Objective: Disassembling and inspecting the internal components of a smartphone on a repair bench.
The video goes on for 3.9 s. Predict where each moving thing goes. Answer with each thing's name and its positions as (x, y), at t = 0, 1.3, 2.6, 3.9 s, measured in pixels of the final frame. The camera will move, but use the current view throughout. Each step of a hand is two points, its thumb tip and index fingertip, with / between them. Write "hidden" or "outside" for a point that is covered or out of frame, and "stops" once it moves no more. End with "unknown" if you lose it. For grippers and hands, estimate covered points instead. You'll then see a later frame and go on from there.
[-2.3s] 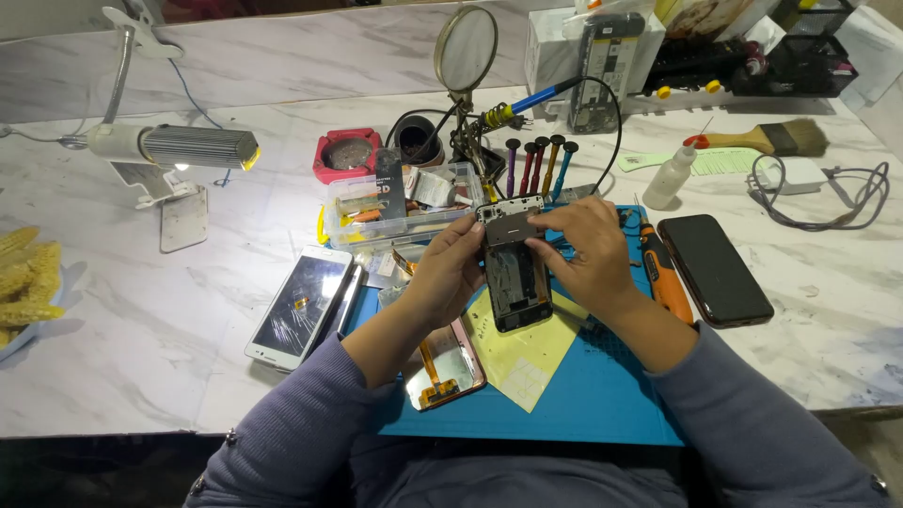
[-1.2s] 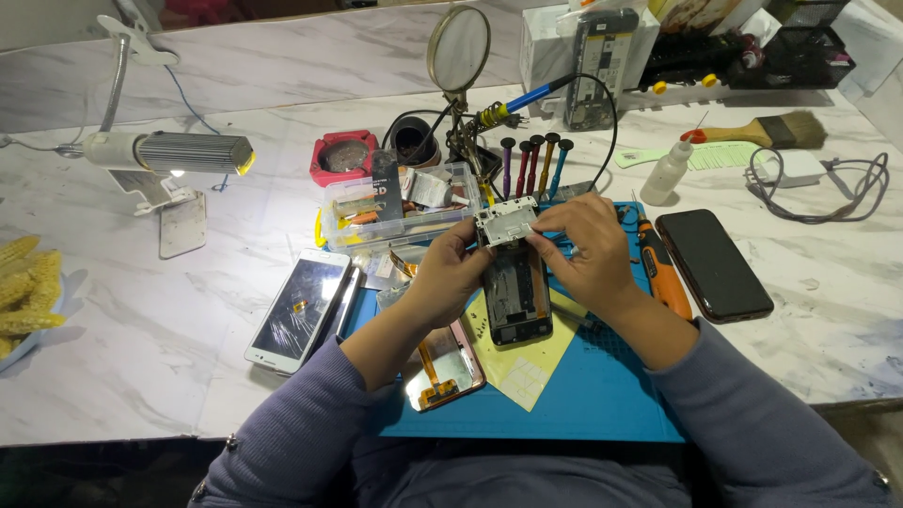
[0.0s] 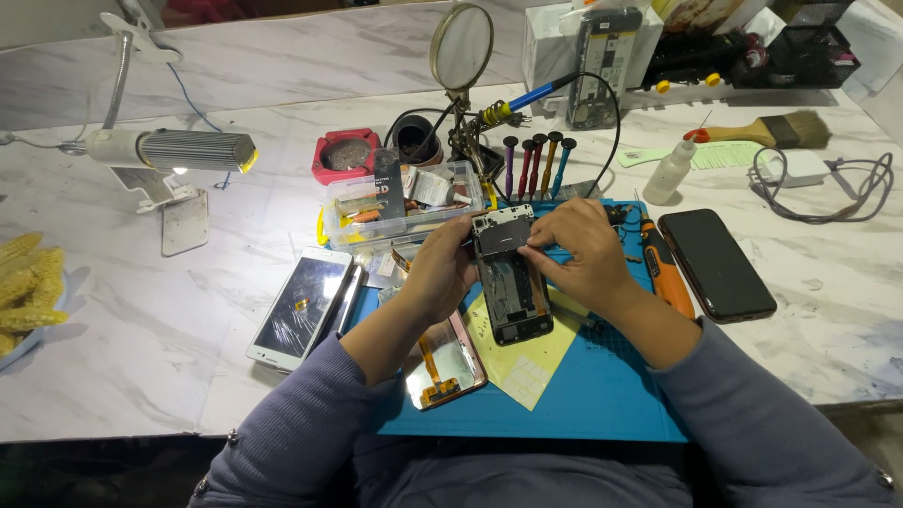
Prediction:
opened black smartphone chassis: (512, 278) (513, 274) (522, 289) (526, 310)
grey motherboard cover plate: (502, 230) (504, 227) (522, 241) (533, 263)
left hand: (465, 223)/(489, 216) (492, 235)/(500, 210) (516, 255)/(517, 262) (506, 239)/(515, 269)
right hand: (522, 243)/(532, 245) (532, 228)/(532, 224) (553, 220)/(543, 251) (529, 255)/(513, 258)

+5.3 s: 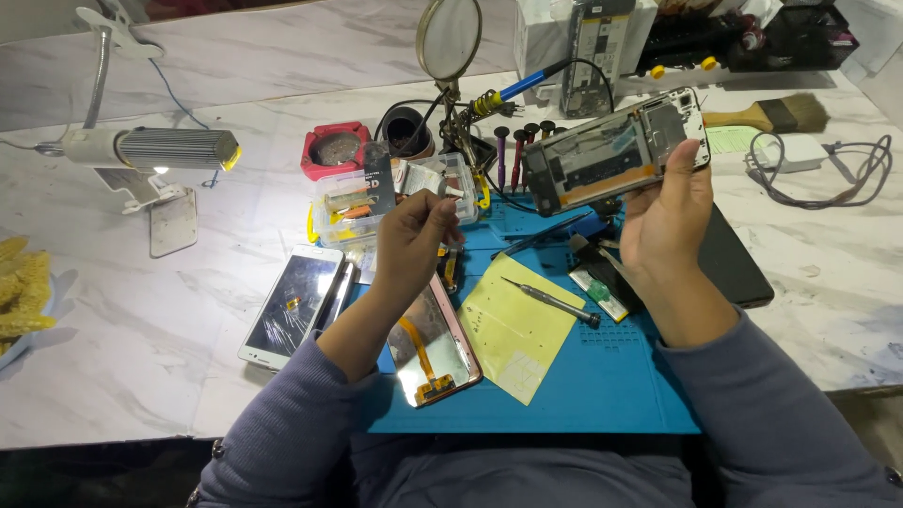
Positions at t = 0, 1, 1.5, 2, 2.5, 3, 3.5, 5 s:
opened black smartphone chassis: (615, 152) (561, 324) (558, 329) (554, 331) (553, 330) (556, 329) (554, 322) (629, 231)
grey motherboard cover plate: (672, 130) (522, 285) (519, 290) (513, 294) (514, 294) (516, 291) (516, 283) (620, 172)
display panel with orange flex cable: (427, 343) (424, 342) (426, 357) (402, 284) (393, 281) (396, 274) (388, 251) (388, 251)
pink phone back cover: (457, 325) (457, 325) (457, 325) (457, 325) (457, 325) (457, 325) (436, 363) (485, 347)
left hand: (450, 201)/(456, 223) (413, 290)/(426, 263) (421, 320)/(428, 272) (385, 237)/(395, 227) (364, 244)/(347, 232) (355, 237)/(341, 216) (423, 318)/(429, 282) (458, 298)/(449, 302)
right hand: (694, 161)/(668, 151) (519, 273)/(515, 269) (510, 282)/(510, 270) (507, 284)/(510, 263) (509, 285)/(510, 265) (511, 283)/(511, 266) (531, 257)/(514, 259) (648, 151)/(646, 141)

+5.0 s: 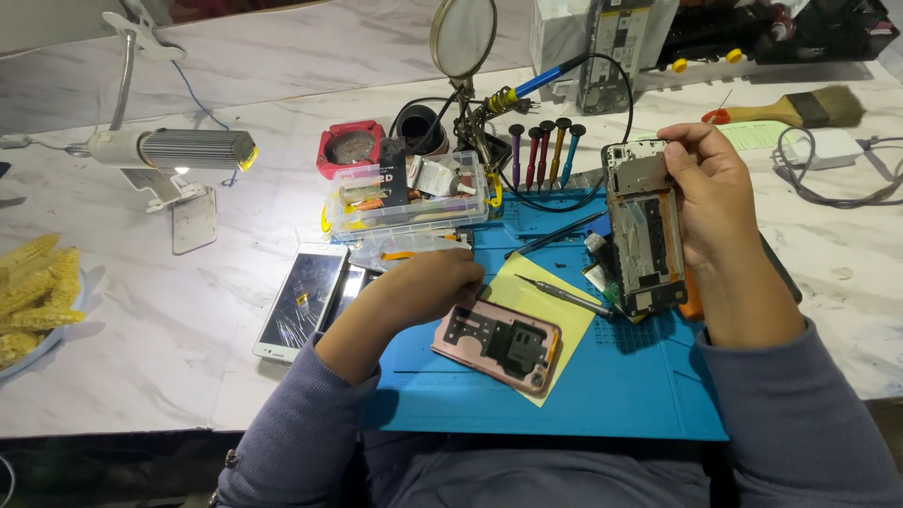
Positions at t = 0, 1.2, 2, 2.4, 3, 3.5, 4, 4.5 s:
opened black smartphone chassis: (646, 229) (640, 231) (562, 211) (529, 225) (491, 197) (475, 219) (454, 211) (441, 199)
grey motherboard cover plate: (638, 168) (631, 171) (589, 164) (562, 172) (493, 129) (459, 168) (444, 162) (429, 157)
pink phone back cover: (497, 344) (531, 258) (455, 259) (390, 265) stops
small silver precision screwdriver: (567, 296) (567, 296) (567, 296) (567, 296) (564, 291) (544, 287) (529, 269) (535, 301)
left hand: (471, 295)/(462, 299) (483, 267)/(480, 264) (468, 220)/(466, 195) (466, 219)/(527, 200) (453, 161)/(523, 167) (486, 184)/(502, 165) (475, 173)/(473, 158) (441, 169)/(431, 132)
right hand: (667, 146)/(665, 136) (661, 149)/(662, 136) (615, 173)/(632, 152) (586, 190)/(605, 165) (542, 284)/(549, 271) (552, 294)/(554, 289) (543, 272)/(531, 264) (542, 305)/(530, 302)

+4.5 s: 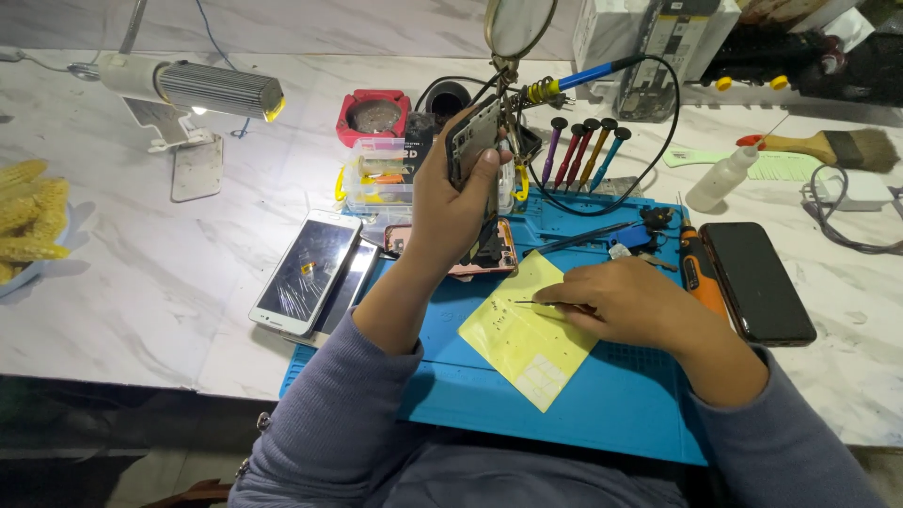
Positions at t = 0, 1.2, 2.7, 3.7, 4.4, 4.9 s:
opened black smartphone chassis: (480, 183) (521, 233) (537, 271) stops
grey motherboard cover plate: (474, 137) (525, 176) (561, 218) stops
small silver precision screwdriver: (562, 305) (602, 235) (609, 235) (612, 232) (612, 237) (618, 241)
left hand: (485, 151)/(481, 110) (547, 190)/(532, 176) (537, 206)/(552, 214) (543, 207)/(561, 217) (544, 209)/(551, 210) (541, 212)/(549, 216)
right hand: (561, 309)/(547, 304) (606, 248)/(593, 224) (602, 238)/(586, 213) (600, 236)/(585, 212) (600, 240)/(583, 216) (598, 241)/(579, 218)

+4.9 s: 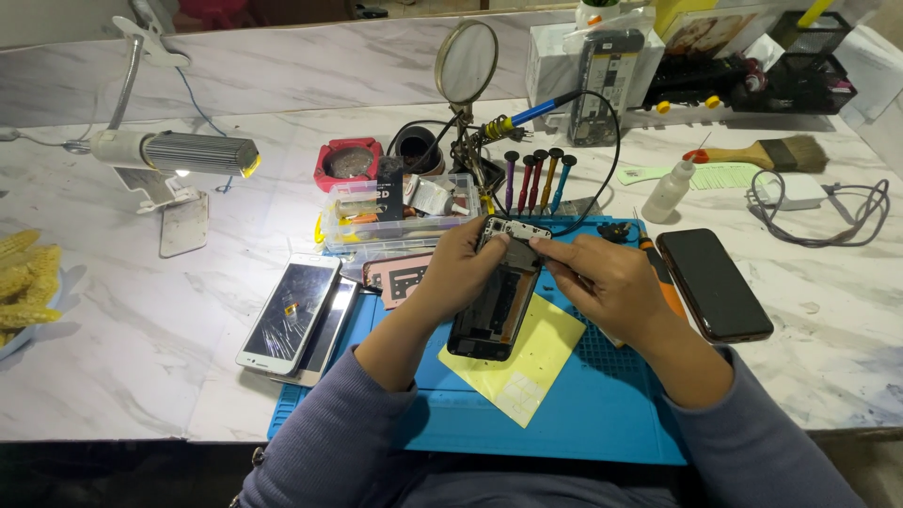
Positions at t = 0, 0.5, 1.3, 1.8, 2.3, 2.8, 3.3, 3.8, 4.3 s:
opened black smartphone chassis: (499, 289) (499, 285) (507, 258) (515, 251) (516, 249) (517, 250) (517, 251) (515, 252) (476, 243)
grey motherboard cover plate: (516, 244) (519, 243) (519, 237) (523, 236) (524, 236) (525, 236) (524, 238) (523, 237) (477, 210)
small silver precision screwdriver: (555, 258) (557, 259) (546, 261) (554, 263) (554, 262) (557, 263) (556, 264) (554, 259) (523, 320)
left hand: (500, 238)/(510, 241) (506, 241)/(513, 231) (517, 253)/(518, 232) (519, 260)/(518, 235) (519, 258)/(518, 232) (519, 258)/(520, 230) (520, 260)/(521, 233) (519, 260)/(522, 231) (475, 223)/(480, 198)
right hand: (552, 260)/(533, 240) (559, 261)/(540, 241) (570, 264)/(544, 257) (563, 272)/(562, 269) (558, 271)/(556, 264) (561, 272)/(562, 264) (556, 271)/(559, 262) (550, 264)/(552, 254) (540, 319)/(518, 317)

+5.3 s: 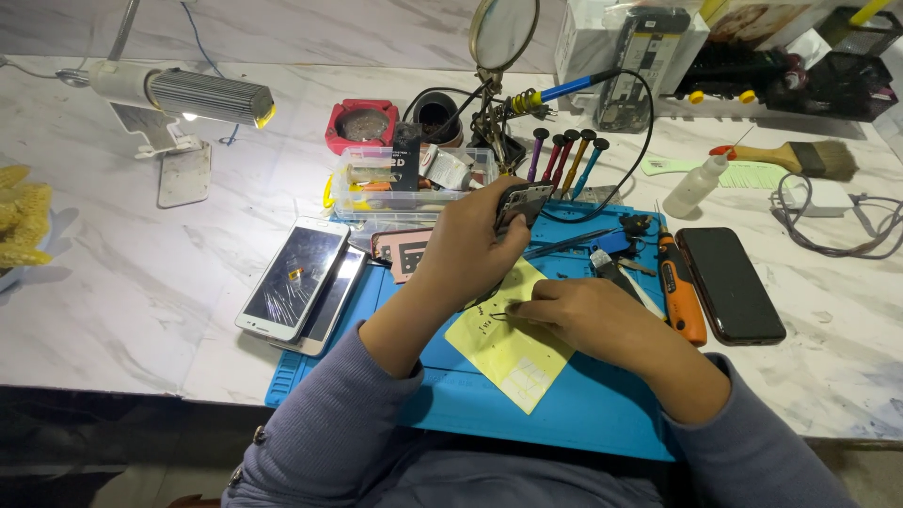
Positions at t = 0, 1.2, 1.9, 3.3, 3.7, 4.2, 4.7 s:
opened black smartphone chassis: (518, 214) (524, 267) (523, 267) (540, 229) stops
grey motherboard cover plate: (525, 203) (537, 217) (537, 220) (550, 214) stops
small silver precision screwdriver: (516, 316) (592, 232) stops
left hand: (521, 220)/(530, 186) (528, 228)/(542, 190) (531, 235)/(541, 197) (539, 241)/(556, 198) stops
right hand: (537, 317)/(519, 319) (596, 238)/(583, 218) (596, 239)/(578, 222) (588, 243)/(595, 235) (592, 243)/(598, 235) (596, 244)/(588, 236) (588, 245)/(580, 230)

